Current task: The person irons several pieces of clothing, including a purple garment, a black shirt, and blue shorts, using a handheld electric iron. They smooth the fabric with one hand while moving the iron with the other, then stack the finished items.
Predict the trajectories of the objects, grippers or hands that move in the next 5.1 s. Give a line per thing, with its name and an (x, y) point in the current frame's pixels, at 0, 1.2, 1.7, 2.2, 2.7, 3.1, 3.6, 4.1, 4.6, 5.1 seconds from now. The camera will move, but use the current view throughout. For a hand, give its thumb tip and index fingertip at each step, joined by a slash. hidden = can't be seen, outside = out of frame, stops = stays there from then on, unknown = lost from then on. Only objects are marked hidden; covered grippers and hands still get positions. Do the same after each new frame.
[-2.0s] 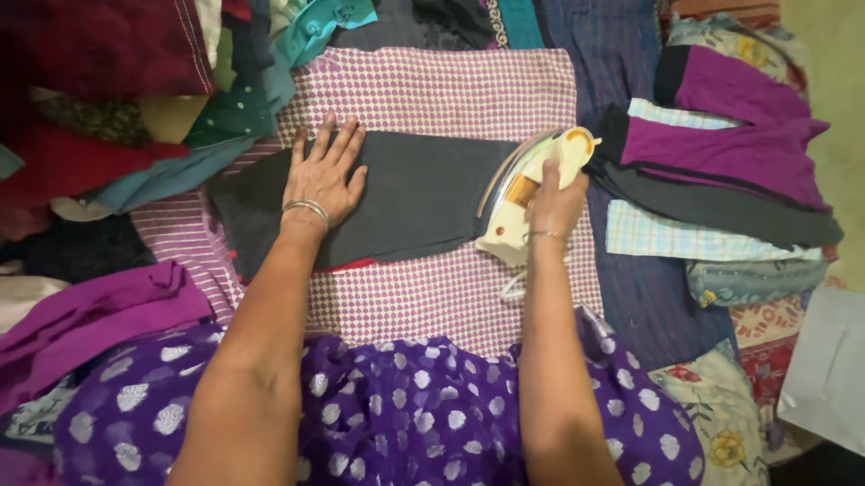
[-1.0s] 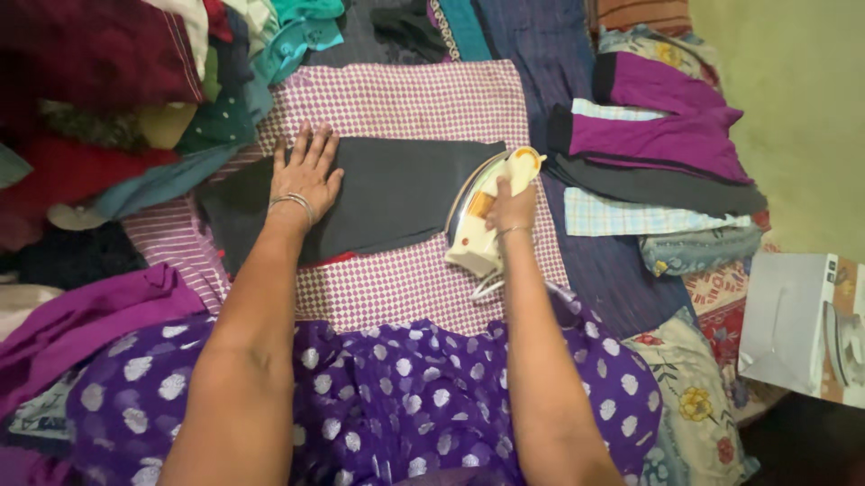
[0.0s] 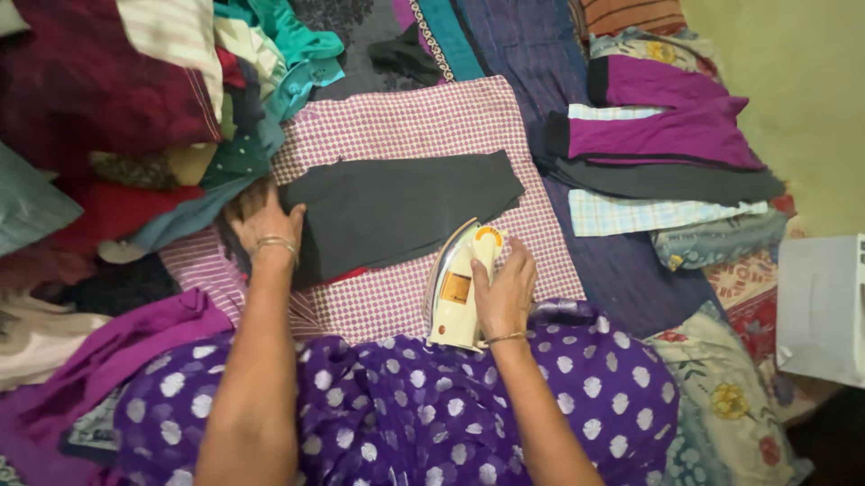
cream and orange electric iron: (462, 285) (478, 284) (478, 284) (478, 284) (478, 284) (478, 284) (451, 275) (467, 273) (444, 206) (437, 177)
dark grey pants with red stripe: (376, 213) (403, 228) (521, 293) (486, 399) (243, 118) (401, 183) (394, 189) (381, 192) stops
left hand: (300, 209)/(261, 179) (299, 215)/(278, 203) (458, 245)/(433, 212) outside outside (195, 224)/(217, 208) (340, 214)/(317, 185) (389, 234)/(350, 187) (395, 242)/(352, 190) (397, 244)/(354, 194)
right hand: (475, 267)/(512, 244) (409, 314)/(420, 275) (539, 287)/(578, 206) (449, 355)/(434, 299) (472, 224)/(470, 205) (534, 198)/(517, 171) (465, 245)/(476, 264) (474, 252)/(475, 253) (450, 182)/(451, 190) (445, 139)/(454, 149)

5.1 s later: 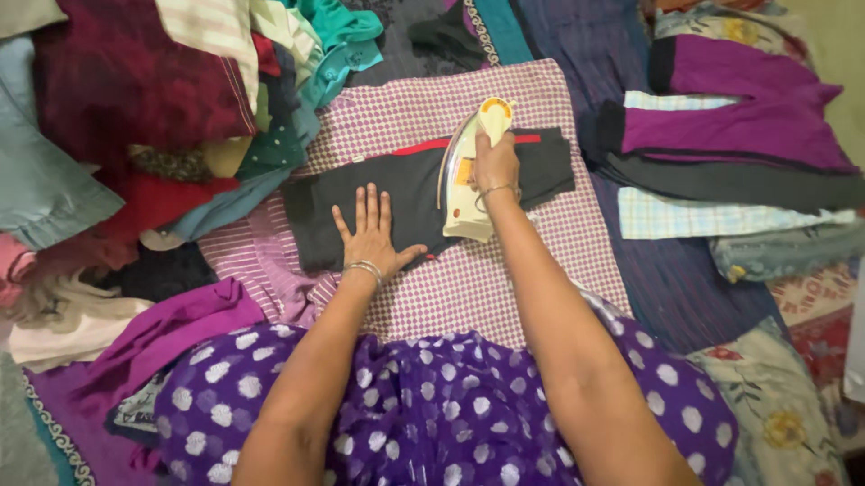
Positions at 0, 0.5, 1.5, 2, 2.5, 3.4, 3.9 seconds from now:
cream and orange electric iron: (473, 171) (476, 235) (511, 180) (477, 214) (453, 166) (431, 222) (414, 168)
left hand: (425, 248)/(381, 192) (418, 240)/(406, 200) (421, 247)/(412, 207) (426, 259)/(409, 214) (426, 260)/(408, 216) (402, 249)/(346, 204) (405, 270)/(353, 210)
right hand: (482, 133)/(493, 143) (481, 210)/(490, 222) (520, 147)/(535, 154) (483, 205)/(497, 199) (453, 131)/(469, 127) (429, 203)/(441, 201) (404, 142)/(426, 123)

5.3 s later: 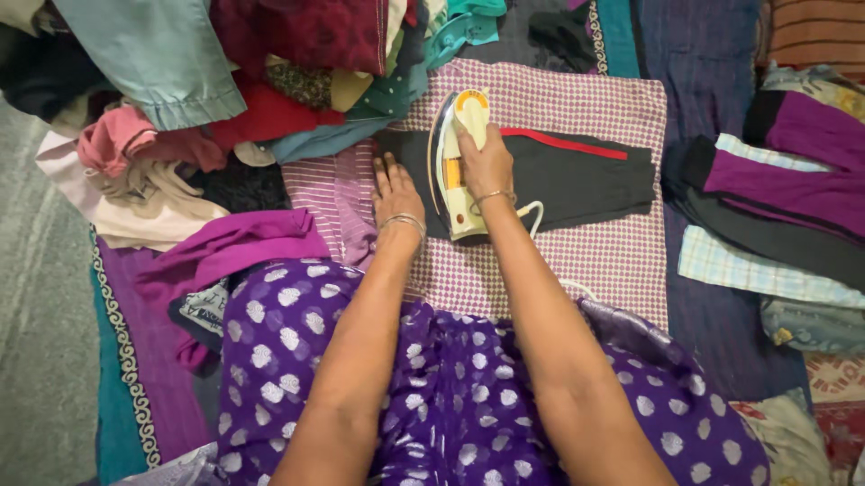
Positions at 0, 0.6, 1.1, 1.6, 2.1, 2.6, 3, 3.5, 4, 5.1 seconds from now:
cream and orange electric iron: (461, 163) (478, 225) (525, 185) (534, 160) (548, 227) (606, 174) (605, 164) (594, 235) (633, 182) (572, 259)
left hand: (406, 198)/(397, 163) (414, 187)/(409, 156) (474, 211)/(457, 167) (482, 215)/(463, 168) (496, 227)/(490, 185) (506, 242)/(505, 199) (507, 241)/(507, 198) (509, 244)/(510, 200) (506, 244)/(506, 201) (500, 246)/(506, 206)
right hand: (461, 130)/(476, 135) (481, 193)/(495, 198) (538, 152)/(546, 159) (546, 126)/(565, 126) (570, 191)/(576, 202) (632, 136)/(641, 146) (626, 127)/(646, 135) (621, 205)/(629, 214) (662, 147)/(669, 159) (600, 230)/(602, 241)

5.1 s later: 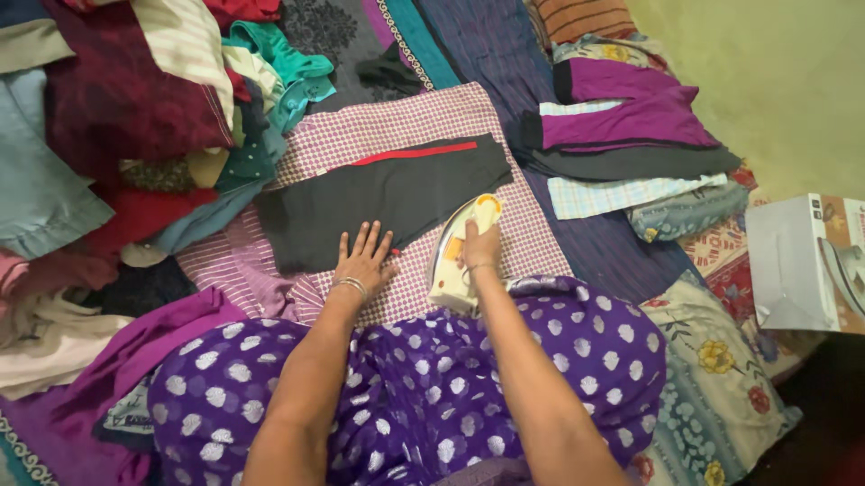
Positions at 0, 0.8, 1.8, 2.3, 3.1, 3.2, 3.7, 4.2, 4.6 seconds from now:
dark grey pants with red stripe: (381, 201) (381, 201) (446, 145) (682, 98) (612, 135) stops
left hand: (397, 267)/(389, 231) (384, 259)/(373, 230) (313, 187)/(316, 185) (334, 217)/(331, 218) (335, 230)/(325, 227) (334, 229)/(324, 225) (245, 179)/(235, 169) (72, 61)/outside outside
right hand: (469, 220)/(477, 228) (456, 182)/(465, 174) (392, 152)/(396, 147) (804, 57)/(819, 58) (556, 152)/(576, 137) (485, 154)/(496, 135) (368, 307)/(360, 245) stops

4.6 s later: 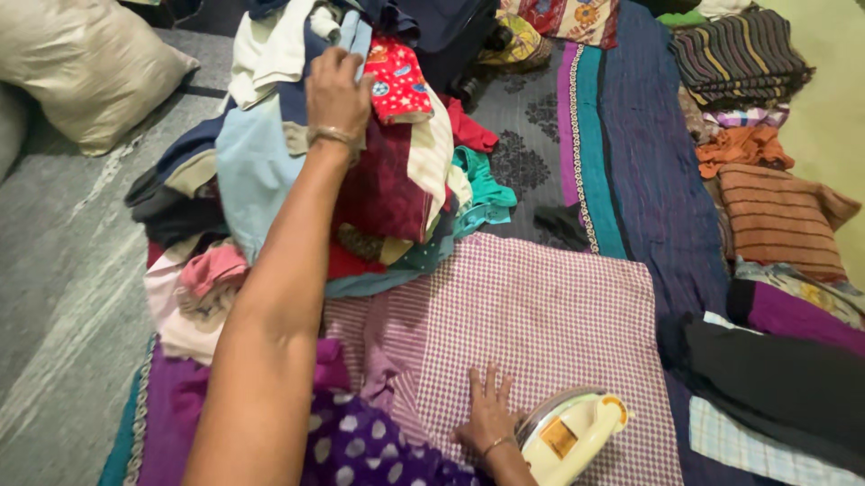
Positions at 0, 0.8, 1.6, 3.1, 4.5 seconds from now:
navy shorts with fish print: hidden hidden (434, 372) outside outside
right hand: (453, 440)/(474, 369) (447, 424)/(469, 355) (449, 382)/(453, 357) outside/(576, 460) outside

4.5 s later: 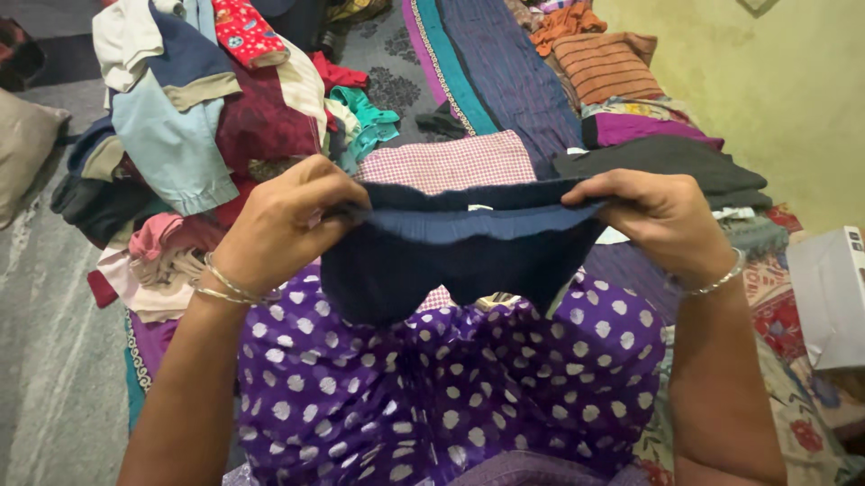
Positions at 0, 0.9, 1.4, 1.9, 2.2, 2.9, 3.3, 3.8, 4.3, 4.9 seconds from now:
cream and orange electric iron: (500, 300) (500, 300) (500, 300) (500, 300) (500, 300) (467, 277) (499, 271) (538, 245) (531, 228) (531, 228)
navy shorts with fish print: (459, 252) (448, 213) (428, 94) (419, 182) (418, 183) (422, 189) (422, 193) (426, 193) (425, 197) (425, 218)
left hand: (354, 227)/(365, 205) (356, 147)/(356, 128) (354, 85)/(353, 65) (380, 236)/(384, 225) (384, 246)/(387, 235) (388, 249)/(378, 238) (388, 252)/(378, 240) (389, 246)/(374, 241) (392, 245)/(375, 238) (380, 266)/(376, 253)
right hand: (598, 215)/(577, 198) (550, 151)/(546, 142) (520, 90)/(511, 79) (489, 217)/(479, 214) (490, 219)/(482, 215) (463, 251)/(461, 253) (495, 249)/(499, 244) (542, 226)/(549, 225) (473, 241)/(465, 224) (475, 254)/(468, 252)

